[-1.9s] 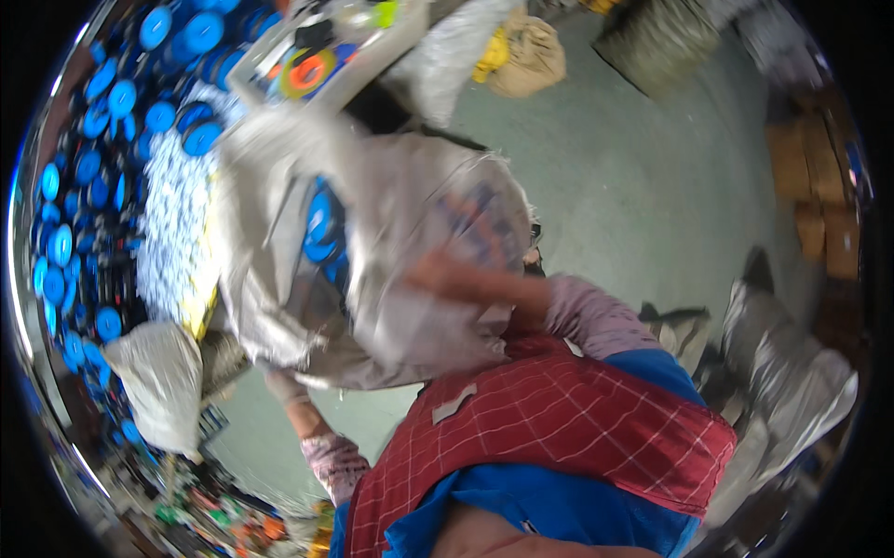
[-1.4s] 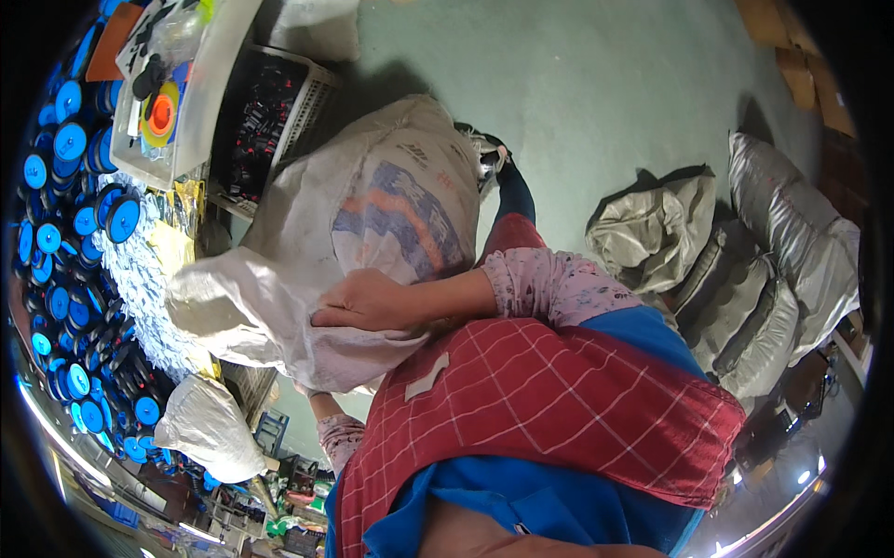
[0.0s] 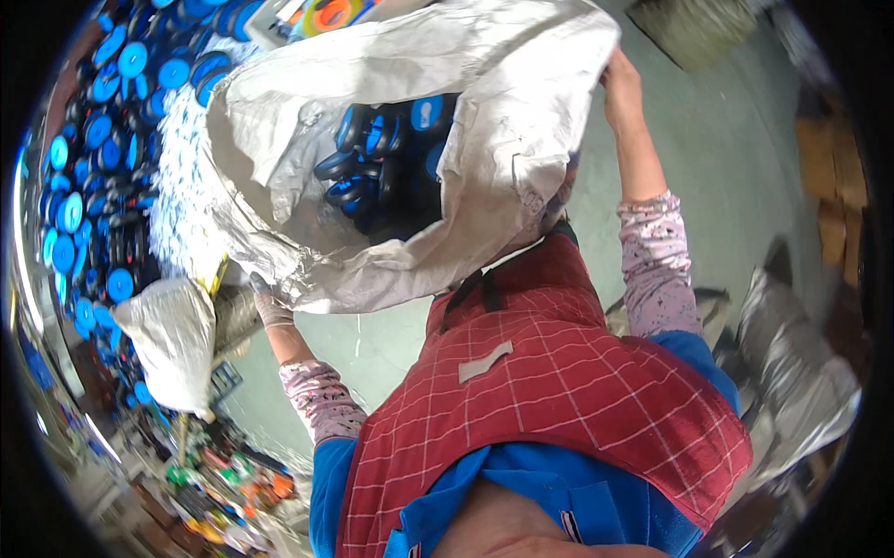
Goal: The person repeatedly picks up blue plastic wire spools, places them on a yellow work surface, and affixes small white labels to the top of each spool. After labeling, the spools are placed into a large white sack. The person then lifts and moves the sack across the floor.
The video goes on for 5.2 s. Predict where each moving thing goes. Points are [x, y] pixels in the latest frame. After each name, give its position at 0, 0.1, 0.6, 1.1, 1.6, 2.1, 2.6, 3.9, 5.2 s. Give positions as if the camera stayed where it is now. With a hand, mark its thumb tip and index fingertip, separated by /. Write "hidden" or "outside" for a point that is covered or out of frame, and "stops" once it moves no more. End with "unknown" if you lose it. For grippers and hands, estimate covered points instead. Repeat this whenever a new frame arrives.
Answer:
large white woven sack of blue spools: [405, 160] [395, 168] [409, 143] [409, 143] [409, 143] [409, 143] [409, 143] [423, 180] [435, 174]
left hand: [250, 273]/[268, 265] [256, 266]/[277, 260] [237, 275]/[252, 270] [505, 380]/[502, 371] [445, 402]/[433, 393] [483, 399]/[475, 390] [488, 331]/[480, 329] [533, 173]/[533, 173] [530, 182]/[524, 178]
right hand: [611, 45]/[593, 41] [621, 71]/[610, 59] [557, 346]/[553, 345] [556, 398]/[553, 395] [548, 383]/[543, 381] [564, 385]/[560, 383] [596, 346]/[590, 343] [519, 214]/[516, 211] [556, 190]/[543, 187]

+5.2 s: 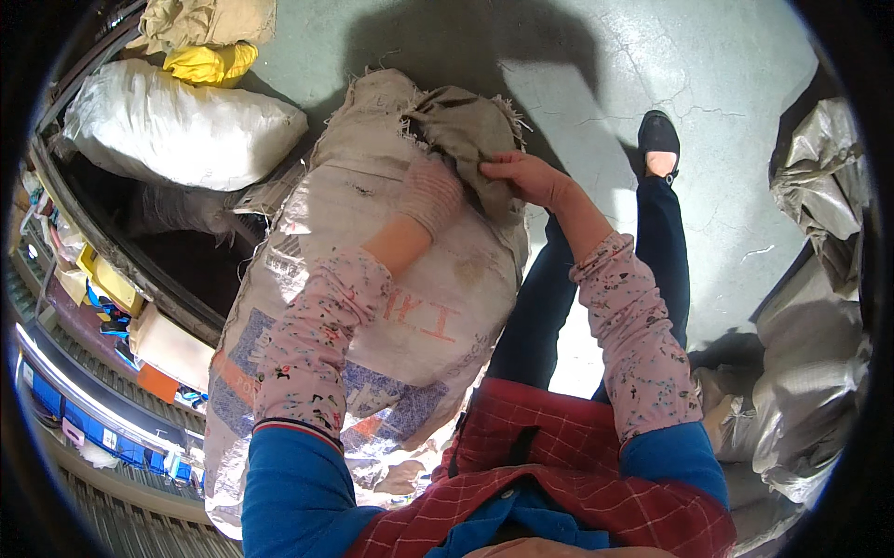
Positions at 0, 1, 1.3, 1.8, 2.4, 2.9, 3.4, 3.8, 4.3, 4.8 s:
large white woven sack of blue spools: [377, 300] [371, 298] [372, 295] [379, 290] [384, 290] [384, 284] [381, 286] [365, 283] [378, 296] [378, 296]
olive-grey piece of sacking: [468, 139] [457, 163] [452, 176] [460, 167] [460, 164] [462, 154] [458, 170] [476, 161] stops
left hand: [446, 189]/[440, 182] [462, 262]/[458, 256] [468, 256]/[463, 251] [436, 216]/[424, 208] [439, 216]/[433, 206] [451, 187]/[442, 183] [459, 219]/[442, 210] [468, 195]/[460, 187] [539, 363]/[536, 350] [528, 420]/[538, 411]
right hand: [480, 164]/[468, 169] [465, 232]/[461, 236] [479, 260]/[475, 254] [463, 245]/[466, 257] [457, 258]/[471, 246] [482, 240]/[489, 218] [451, 255]/[466, 251] [478, 231]/[485, 233] [672, 224]/[672, 226] [778, 286]/[774, 280]

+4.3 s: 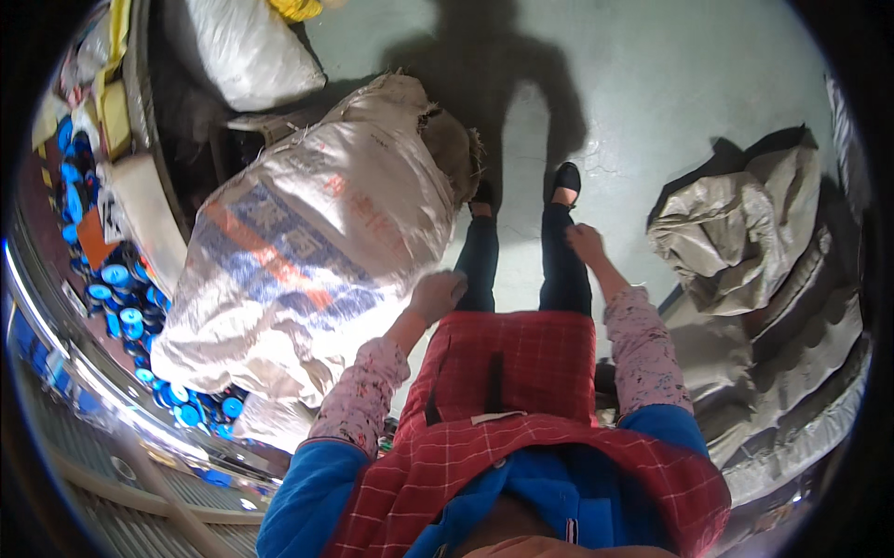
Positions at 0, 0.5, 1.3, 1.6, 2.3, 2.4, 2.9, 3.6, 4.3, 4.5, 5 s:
large white woven sack of blue spools: [321, 244] [321, 244] [321, 244] [321, 244] [324, 248] [318, 253] [302, 266] [271, 261] [280, 279] [294, 310] [296, 280]
left hand: [464, 289]/[462, 284] [439, 358]/[446, 354] [490, 407]/[487, 403] [415, 400]/[414, 389] [316, 351]/[323, 345] [319, 357]/[321, 350] [301, 389]/[294, 376] [325, 398]/[321, 382] [421, 408]/[425, 395] [486, 418]/[487, 419] [474, 424]/[480, 417]
right hand: [568, 230]/[568, 234] [641, 269]/[640, 269] [586, 311]/[595, 301] [424, 331]/[433, 318] [335, 377]/[331, 360] [340, 390]/[334, 367] [179, 271]/[155, 255] [91, 186]/[81, 168] [250, 351]/[243, 330] [249, 378]/[245, 351] [328, 321]/[309, 310]

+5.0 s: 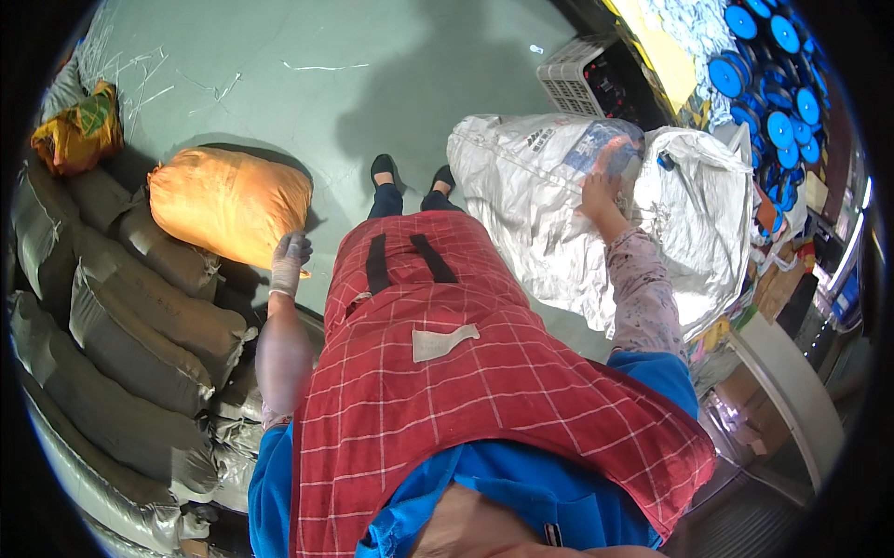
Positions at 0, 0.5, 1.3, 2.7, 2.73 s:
large white woven sack of blue spools: [608, 209] [610, 213] [623, 214] [675, 241] [675, 241]
left hand: [299, 234]/[302, 233] [313, 280]/[316, 281] [364, 254]/[365, 254] [444, 139]/[442, 142] [465, 141]/[461, 144]
right hand: [577, 211]/[589, 179] [571, 179]/[576, 179] [599, 205]/[601, 196] [588, 198]/[592, 185] [606, 209]/[612, 198]

